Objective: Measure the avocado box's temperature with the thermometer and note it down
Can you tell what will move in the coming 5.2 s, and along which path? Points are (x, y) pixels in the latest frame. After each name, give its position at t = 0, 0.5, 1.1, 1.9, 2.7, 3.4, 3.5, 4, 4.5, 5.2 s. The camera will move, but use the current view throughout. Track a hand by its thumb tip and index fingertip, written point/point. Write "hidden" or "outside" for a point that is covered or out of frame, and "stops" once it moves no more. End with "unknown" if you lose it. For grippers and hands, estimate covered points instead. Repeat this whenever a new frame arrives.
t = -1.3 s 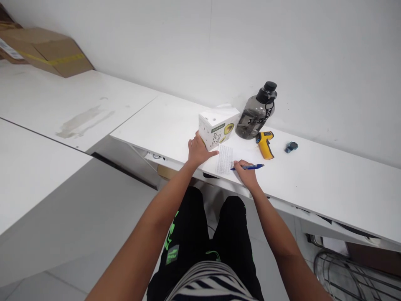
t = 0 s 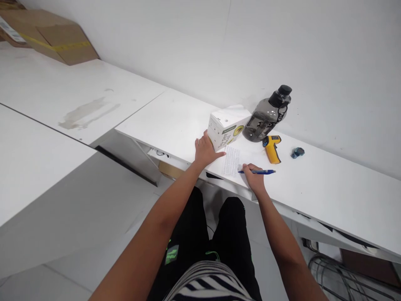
blue ballpoint pen: (258, 171) (257, 173) (260, 173) (261, 173) (260, 173) (257, 175) (253, 175) (235, 160) (240, 155) (249, 152)
left hand: (226, 154)/(209, 129) (225, 154)/(208, 130) (220, 149)/(209, 132) (220, 148)/(208, 138) stops
right hand: (244, 164)/(244, 173) (244, 164)/(245, 174) (252, 159)/(243, 165) (252, 159)/(242, 163) (251, 159)/(241, 163) (246, 162)/(240, 166) (243, 163)/(240, 164) (244, 164)/(245, 156) (247, 160)/(249, 155) (243, 160)/(251, 150)

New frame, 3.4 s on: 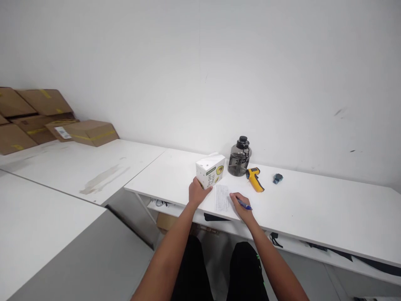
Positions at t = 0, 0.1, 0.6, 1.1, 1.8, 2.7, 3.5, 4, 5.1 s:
white avocado meal box: (211, 170) (211, 170) (211, 170) (211, 170) (209, 170) (184, 190) (244, 241) (257, 260) (200, 170)
yellow infrared thermometer: (254, 178) (254, 178) (254, 178) (254, 178) (254, 178) (259, 178) (275, 233) outside (280, 240)
blue ballpoint pen: (242, 203) (239, 204) (224, 194) (228, 189) (234, 185) (231, 190) stops
left hand: (210, 187)/(200, 179) (211, 187)/(200, 180) (211, 187)/(201, 179) (211, 186)/(200, 179) (210, 187)/(200, 180) (175, 207)/(178, 200) (232, 258)/(221, 228) (238, 283)/(229, 238) (200, 179)/(188, 176)
right hand: (232, 193)/(230, 199) (230, 195)/(229, 197) (233, 196)/(234, 189) (235, 192)/(237, 187) (233, 193)/(238, 183) (257, 183)/(257, 186) unknown

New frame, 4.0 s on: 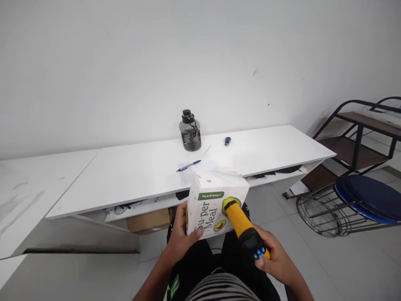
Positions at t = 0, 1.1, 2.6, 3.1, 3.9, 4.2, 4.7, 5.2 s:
white avocado meal box: (214, 206) (149, 160) (159, 158) stops
yellow infrared thermometer: (247, 232) (231, 186) (219, 158) stops
blue ballpoint pen: (189, 166) (189, 166) (180, 163) (198, 170) (194, 167) (194, 166) (192, 164) (190, 162)
left hand: (202, 228)/(191, 203) (152, 168)/(137, 171) (166, 174)/(151, 172) stops
right hand: (254, 261)/(241, 228) (229, 194)/(235, 183) (195, 163)/(193, 162) (192, 168)/(192, 169) (189, 174)/(194, 179) stops

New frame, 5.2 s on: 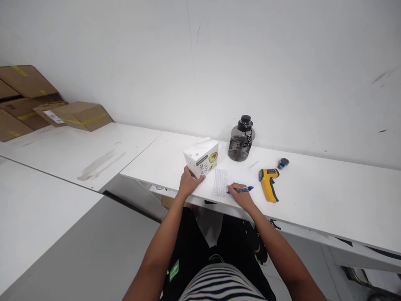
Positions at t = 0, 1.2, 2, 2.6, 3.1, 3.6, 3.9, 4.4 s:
white avocado meal box: (202, 157) (202, 158) (193, 159) (194, 162) (204, 188) (205, 196) (205, 196) (200, 187)
yellow infrared thermometer: (268, 182) (268, 182) (265, 177) (277, 179) (230, 214) (233, 223) (234, 223) (245, 215)
blue ballpoint pen: (241, 190) (225, 180) (242, 188) stops
left hand: (204, 176)/(193, 168) (204, 176)/(193, 168) (194, 172)/(184, 168) (187, 173)/(184, 168) (191, 201)/(186, 187) (191, 214)/(183, 193) (191, 216)/(183, 195) (187, 205)/(180, 187)
right hand: (228, 186)/(231, 194) (232, 183)/(232, 174) (259, 182)/(270, 177) (268, 188)/(280, 181) (235, 234)/(232, 206) (237, 244)/(234, 214) (237, 246)/(235, 217) unknown

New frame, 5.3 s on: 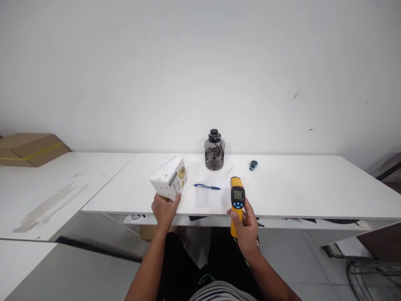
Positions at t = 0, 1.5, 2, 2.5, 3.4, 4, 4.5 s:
yellow infrared thermometer: (237, 201) (232, 201) (233, 197) (237, 183) stops
blue ballpoint pen: (207, 186) (207, 186) (207, 186) (207, 186) (186, 188) (194, 195) (193, 193)
right hand: (234, 210)/(240, 194) (230, 208)/(236, 195) (231, 203)/(238, 191) (239, 192)/(239, 182) (211, 187)/(211, 188) (211, 203)/(212, 203) (211, 197)/(212, 202)

